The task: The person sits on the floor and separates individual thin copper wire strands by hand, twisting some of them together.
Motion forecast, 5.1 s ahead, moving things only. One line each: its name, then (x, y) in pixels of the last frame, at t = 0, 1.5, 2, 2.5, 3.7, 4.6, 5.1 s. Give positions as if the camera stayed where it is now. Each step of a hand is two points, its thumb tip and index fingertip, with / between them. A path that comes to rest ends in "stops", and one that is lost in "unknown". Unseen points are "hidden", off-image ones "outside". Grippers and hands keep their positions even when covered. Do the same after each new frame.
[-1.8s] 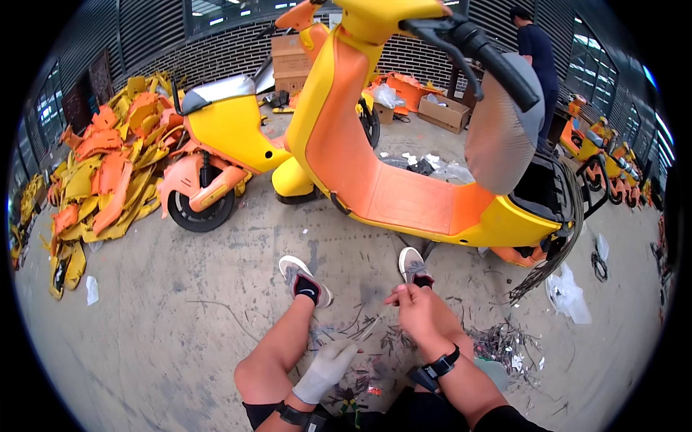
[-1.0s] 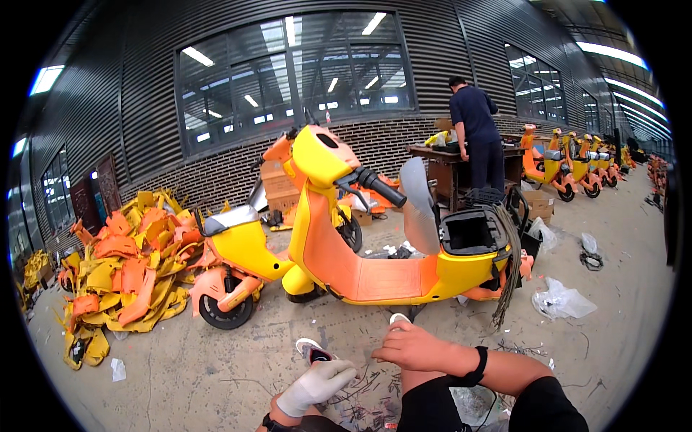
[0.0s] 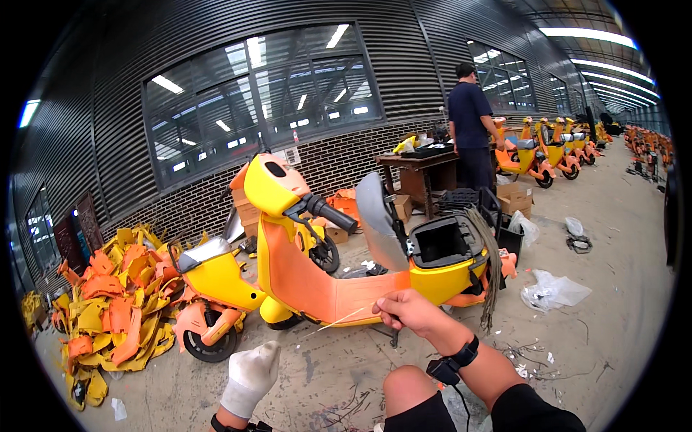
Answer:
thin silvery wire strand bundle: (337, 322) (278, 339) (305, 363) (299, 360) (297, 360) (305, 360) (308, 366)
left hand: (278, 353)/(275, 352) (287, 358)/(293, 365) (296, 369)/(302, 378) (288, 364)/(292, 369) (289, 366)/(290, 372) (291, 362)/(295, 359) (302, 370)/(311, 374)
right hand: (379, 301)/(374, 313) (301, 358)/(300, 357) (315, 356)/(307, 350) (306, 349)/(308, 352) (309, 359)/(301, 351) (309, 353)/(317, 363) (308, 350)/(309, 354)

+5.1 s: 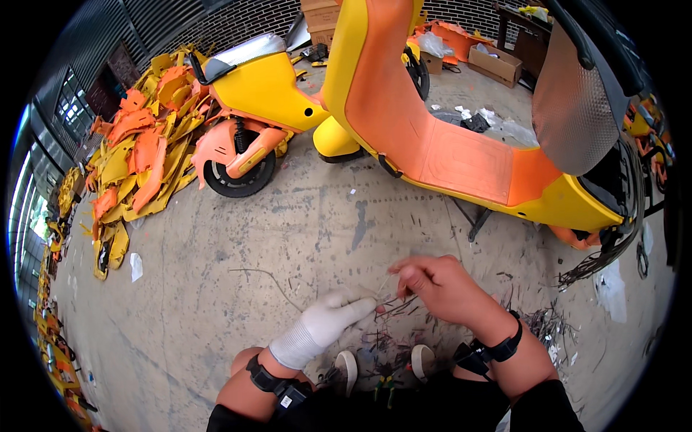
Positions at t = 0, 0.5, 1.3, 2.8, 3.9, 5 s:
thin silvery wire strand bundle: (385, 301) (381, 301) (369, 296) (370, 305) (371, 296) (372, 296)
left hand: (370, 303)/(381, 308) (369, 306)/(375, 313) (361, 297)/(370, 310) (363, 310)/(362, 323) (362, 297)/(367, 310) (365, 287)/(382, 284)
right hand: (398, 279)/(394, 275) (388, 304)/(388, 292) (391, 312)/(378, 288) (390, 313)/(378, 307) (398, 298)/(380, 289) (370, 300)/(369, 310)

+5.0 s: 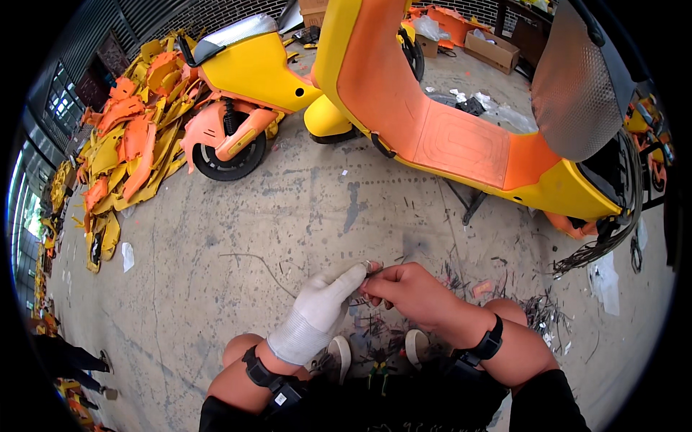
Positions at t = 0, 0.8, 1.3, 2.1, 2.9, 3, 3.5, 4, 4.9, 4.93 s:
left hand: (357, 270)/(375, 268) (350, 271)/(359, 280) (365, 281)/(376, 290) (357, 278)/(363, 287) (354, 281)/(359, 281) (358, 285)/(362, 287) (357, 287)/(358, 279) (362, 296)/(364, 290) stops
right hand: (362, 285)/(362, 295) (374, 287)/(367, 273) (375, 290)/(381, 281) (380, 273)/(383, 257) (373, 278)/(377, 268) (371, 285)/(375, 277) (377, 270)/(380, 285) (374, 280)/(379, 299) stops

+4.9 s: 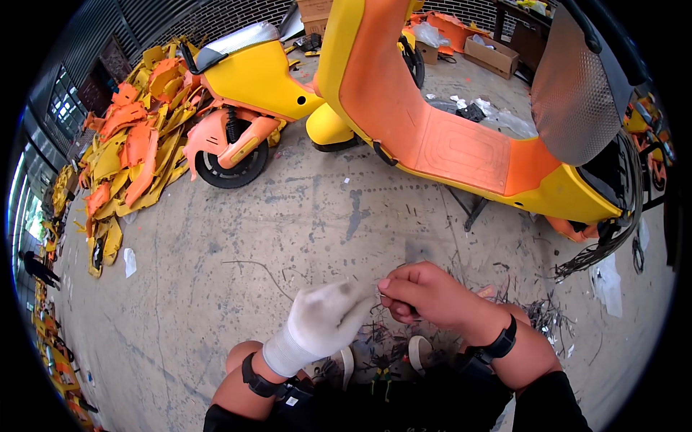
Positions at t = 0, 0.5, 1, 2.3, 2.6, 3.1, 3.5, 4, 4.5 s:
right hand: (383, 284)/(386, 304) (377, 296)/(382, 280) (384, 283)/(384, 299) (382, 289)/(383, 302) (386, 282)/(383, 296) (380, 298)/(385, 288) (390, 285)/(391, 304) (381, 295)/(384, 291) (385, 271)/(387, 271)

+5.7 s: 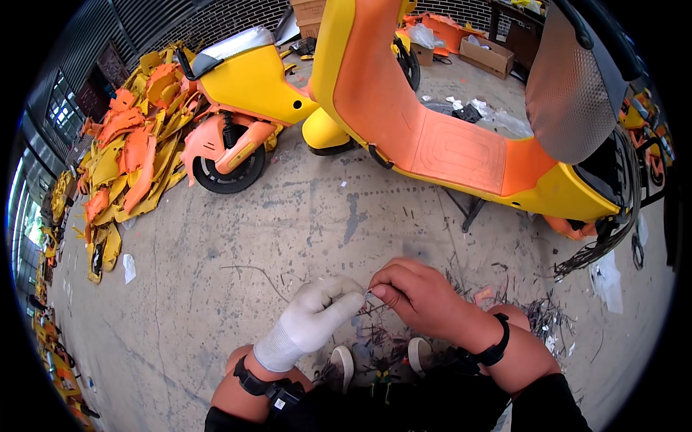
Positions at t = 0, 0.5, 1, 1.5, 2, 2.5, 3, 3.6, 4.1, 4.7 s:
thin silvery wire strand bundle: (368, 293) (378, 297) (368, 286) (426, 255) (557, 339) hidden hidden hidden hidden hidden
short thin insulated wire piece: hidden hidden hidden hidden hidden hidden hidden (293, 374) (290, 277) (282, 279)
left hand: (357, 299)/(361, 303) (363, 315)/(371, 310) (363, 292)/(367, 298) (316, 232)/(341, 229) (352, 254)/(360, 250) (368, 259)/(366, 250) (216, 275)/(229, 260) (297, 380)/(298, 379) (314, 349)/(313, 350) (287, 283)/(282, 284)
right hand: (375, 296)/(376, 283) (385, 296)/(396, 312) (377, 286)/(375, 277) (432, 236)/(433, 249) (556, 344)/(555, 352) (524, 372)/(526, 376) (543, 403)/(536, 408) (531, 350)/(521, 357) (499, 377)/(494, 372) (494, 386)/(483, 379)

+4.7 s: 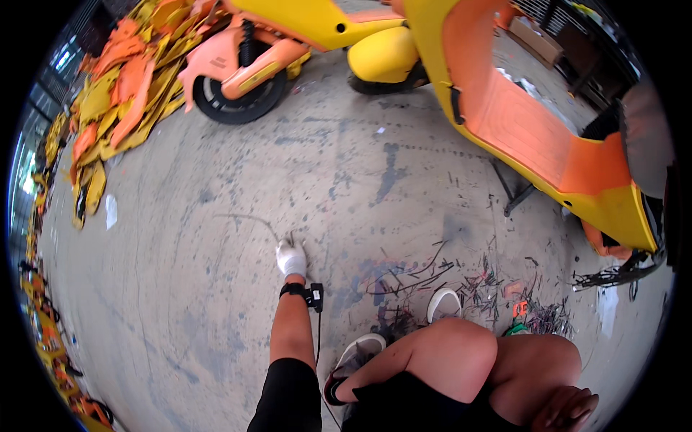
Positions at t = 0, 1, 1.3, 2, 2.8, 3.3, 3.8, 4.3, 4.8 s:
short thin insulated wire piece: (292, 237) (383, 402) hidden (594, 367) (503, 340) (504, 357) (499, 379) (499, 342) (503, 359)
left hand: (296, 241)/(289, 242) (291, 419)/(291, 396) unknown
right hand: (584, 420)/(573, 413) outside unknown

